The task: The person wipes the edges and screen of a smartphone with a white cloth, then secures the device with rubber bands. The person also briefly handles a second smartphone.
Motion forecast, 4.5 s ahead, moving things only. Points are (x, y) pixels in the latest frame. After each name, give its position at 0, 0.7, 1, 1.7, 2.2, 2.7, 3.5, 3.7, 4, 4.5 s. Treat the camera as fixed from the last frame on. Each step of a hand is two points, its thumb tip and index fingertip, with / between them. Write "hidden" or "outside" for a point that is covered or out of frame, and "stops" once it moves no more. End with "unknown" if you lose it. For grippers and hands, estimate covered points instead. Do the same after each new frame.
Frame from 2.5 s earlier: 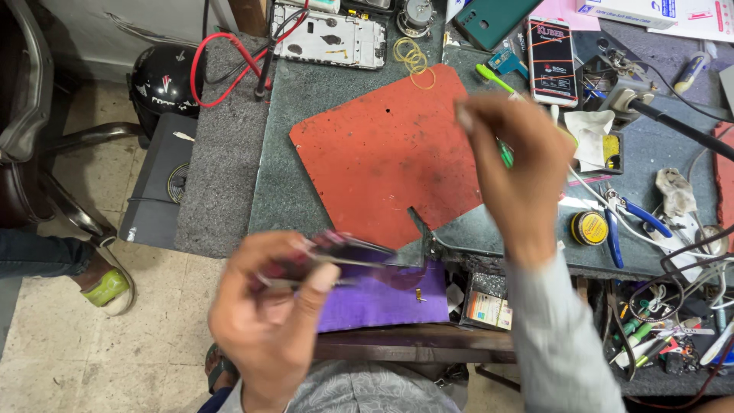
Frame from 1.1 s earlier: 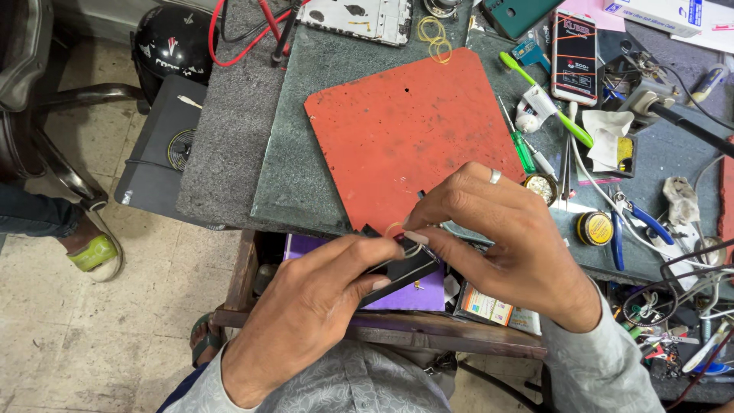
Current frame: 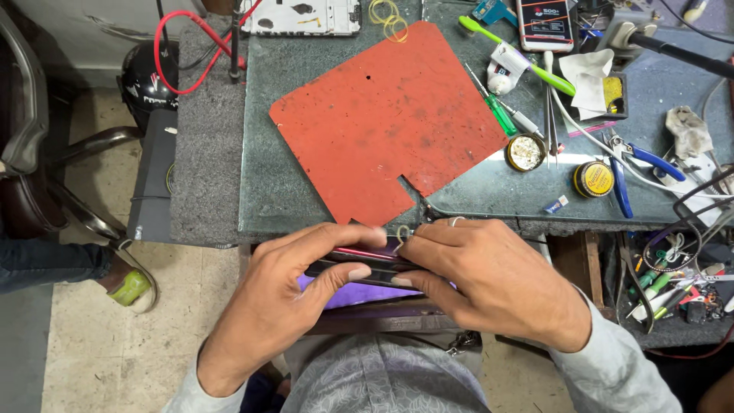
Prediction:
black smartphone with dark red back: (367, 267) (375, 276) (376, 278) (331, 260) (380, 262) (411, 284) (298, 135) (260, 69) (247, 86) (370, 248)
thin yellowish rubber band: (401, 236) (380, 259) (399, 261) (348, 230) (346, 227) (413, 258) (353, 210) (302, 223) (316, 177) (439, 191)
left hand: (366, 274)/(369, 225) (385, 286)/(360, 221) (388, 285)/(370, 243) (332, 250)/(294, 229) (345, 243)/(321, 244) (361, 287)/(374, 257) (242, 160)/(245, 136) (200, 118)/(200, 90) (177, 137)/(181, 107) (302, 247)/(310, 204)
right hand: (406, 284)/(414, 263) (452, 258)/(408, 239) (441, 271)/(376, 233) (393, 312)/(395, 273) (408, 287)/(414, 268) (446, 257)/(456, 253) (525, 358)/(528, 341) (374, 371)/(385, 359) (428, 263)/(430, 259) (636, 136)/(540, 100)

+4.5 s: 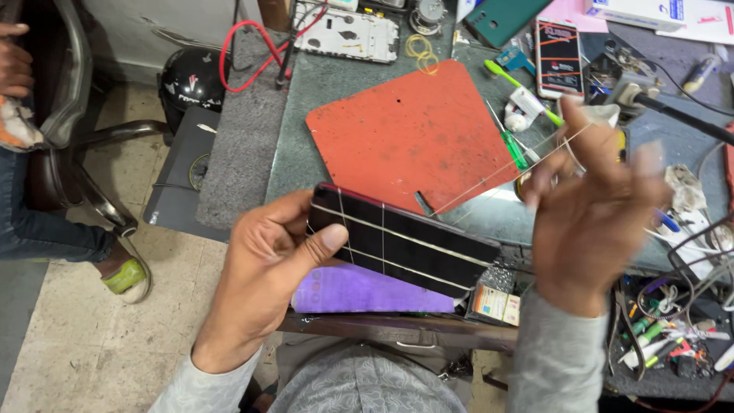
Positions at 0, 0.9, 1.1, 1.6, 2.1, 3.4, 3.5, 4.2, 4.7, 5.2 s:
black smartphone with dark red back: (401, 241) (402, 204) (399, 202) (364, 265) (356, 255) (365, 263) (349, 240) (399, 253) (399, 254) (410, 291)
thin yellowish rubber band: (464, 201) (403, 202) (402, 202) (364, 265) (358, 253) hidden hidden hidden hidden hidden
thin yellowish rubber band: hidden hidden hidden hidden (465, 37) (368, 227) (360, 227) (403, 242) (470, 241) (463, 257)
left hand: (341, 232)/(350, 196) (341, 206)/(347, 190) (340, 222)/(353, 203) (383, 300)/(376, 243) (359, 246)/(361, 214) (383, 252)/(370, 200) (346, 228)/(329, 180) (376, 256)/(363, 194) (365, 260)/(369, 241) (350, 285)/(372, 270)
right hand: (648, 165)/(564, 129) (462, 260)/(471, 241) (437, 249)/(452, 203) (465, 73)/(469, 59) (478, 42)/(488, 35) (402, 259)/(386, 247) (420, 301)/(404, 287) (437, 276)/(462, 245) (512, 257)/(517, 223) (563, 172)/(581, 135)

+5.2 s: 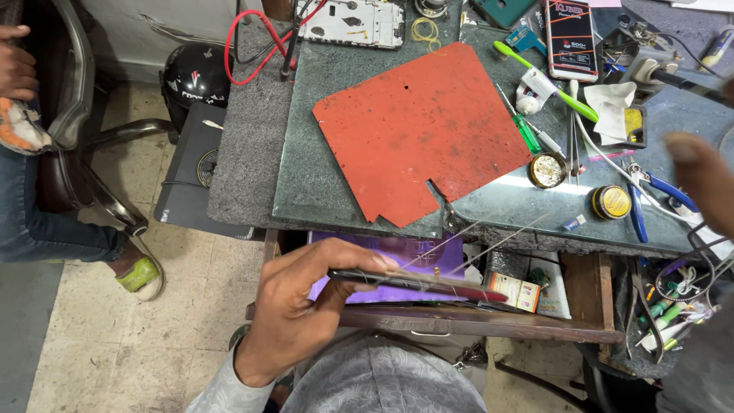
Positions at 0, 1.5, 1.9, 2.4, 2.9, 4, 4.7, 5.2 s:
black smartphone with dark red back: (416, 287) (414, 219) (408, 207) (390, 201) (382, 258) (389, 227) (365, 135) (364, 137)
thin yellowish rubber band: (470, 250) (445, 217) (447, 203) (400, 196) hidden hidden hidden hidden
left hand: (354, 283)/(377, 268) (377, 217)/(366, 200) (372, 213)/(358, 198) (361, 215)/(346, 206) (385, 230)/(359, 191) (379, 242)/(371, 178) (346, 147)/(344, 110) (424, 281)/(439, 259)
right hand: (573, 158)/(592, 118) (516, 274)/(543, 237) (526, 276)/(550, 246) (447, 295)/(478, 258) (420, 299)/(414, 248) (433, 259)/(443, 221) (454, 279)/(452, 237) (661, 80)/(672, 48)

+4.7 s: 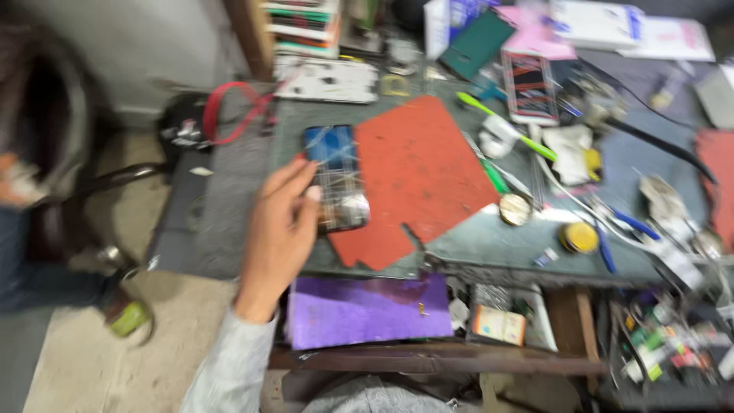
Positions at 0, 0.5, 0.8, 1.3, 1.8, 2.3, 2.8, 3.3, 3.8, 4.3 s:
white smartphone with printed screen film: (531, 86) (531, 86) (522, 84) (529, 79) (632, 125) (469, 259) (453, 187) (460, 170) (446, 172) (441, 171)
white charging cable: (560, 188) (560, 188) (560, 188) (544, 163) (639, 201) (644, 297) (525, 310) (513, 278) (487, 274) (469, 261)
left hand: (314, 192)/(310, 159) (398, 312)/(411, 290) (405, 322)/(418, 295) (411, 323)/(418, 304) (396, 321)/(413, 297) (397, 263)/(446, 245) (413, 154)/(488, 149) (420, 135)/(497, 133) (400, 137)/(477, 133) (395, 136)/(472, 135)
right hand: (411, 310)/(407, 271) (571, 125)/(578, 97) (498, 75)/(538, 50) (502, 67)/(539, 45) (626, 105)/(632, 84) (453, 293)/(498, 210) (579, 169)/(583, 136) (538, 206)/(536, 174) (503, 239)/(490, 208) (480, 233)/(464, 200)

